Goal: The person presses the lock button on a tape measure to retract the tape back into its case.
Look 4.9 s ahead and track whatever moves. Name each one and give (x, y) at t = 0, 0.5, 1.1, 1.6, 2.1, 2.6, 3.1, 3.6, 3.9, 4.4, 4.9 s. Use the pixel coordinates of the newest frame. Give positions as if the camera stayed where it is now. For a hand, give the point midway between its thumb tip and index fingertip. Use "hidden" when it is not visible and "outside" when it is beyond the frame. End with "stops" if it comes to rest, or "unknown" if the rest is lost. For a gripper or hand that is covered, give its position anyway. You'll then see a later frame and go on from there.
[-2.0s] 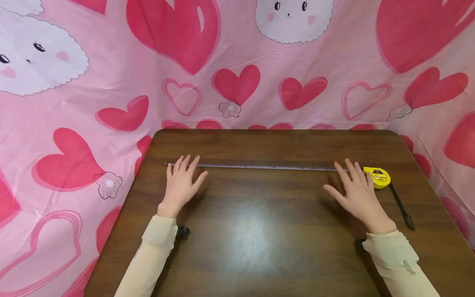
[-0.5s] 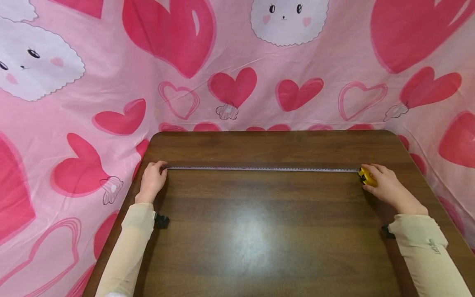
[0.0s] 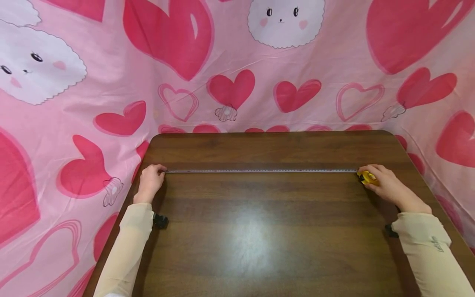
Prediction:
left hand: (161, 171) (159, 173) (155, 175) (156, 177) (157, 177) (159, 177) (163, 178) (166, 178) (168, 178) (172, 177) (178, 176)
right hand: (365, 180) (366, 184) (369, 186) (371, 189) (370, 185) (370, 184) (369, 185) (366, 185) (365, 185) (362, 185) (359, 185)

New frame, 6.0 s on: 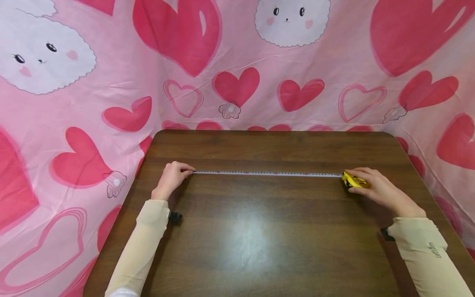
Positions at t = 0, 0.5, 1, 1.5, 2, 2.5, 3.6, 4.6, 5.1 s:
yellow tape measure: (354, 181) (350, 182) (346, 182) (342, 182) (338, 182) (334, 182) (325, 181) (322, 181) (319, 181)
left hand: (192, 171) (196, 171) (201, 171) (206, 171) (211, 171) (215, 171) (224, 171) (228, 171) (231, 171)
right hand: (351, 183) (347, 183) (343, 183) (339, 182) (334, 183) (330, 183) (321, 182) (318, 182) (315, 181)

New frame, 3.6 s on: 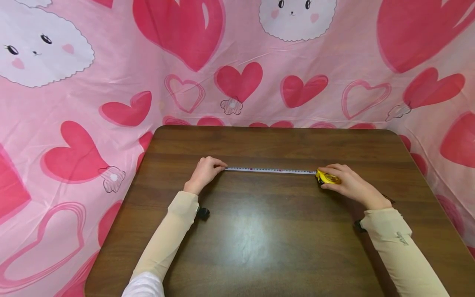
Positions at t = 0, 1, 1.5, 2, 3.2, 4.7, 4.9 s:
yellow tape measure: (327, 179) (324, 179) (322, 179) (320, 180) (314, 181) (307, 181) (306, 181)
left hand: (225, 167) (230, 168) (232, 168) (236, 169) (244, 170) (254, 172) (255, 172)
right hand: (323, 179) (320, 179) (317, 179) (315, 179) (309, 180) (302, 181) (300, 182)

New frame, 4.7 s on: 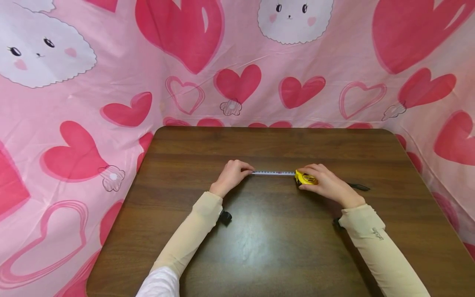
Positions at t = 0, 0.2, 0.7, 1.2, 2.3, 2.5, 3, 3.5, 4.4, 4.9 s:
yellow tape measure: (306, 180) (305, 180) (302, 180) (299, 179) (290, 178) (289, 179) (285, 180) (284, 181) (304, 177) (318, 170)
left hand: (254, 172) (254, 172) (257, 172) (258, 172) (265, 173) (267, 173) (272, 174) (273, 174) (251, 174) (232, 170)
right hand: (300, 181) (299, 181) (297, 181) (293, 180) (285, 180) (284, 181) (280, 181) (279, 183) (301, 177) (316, 171)

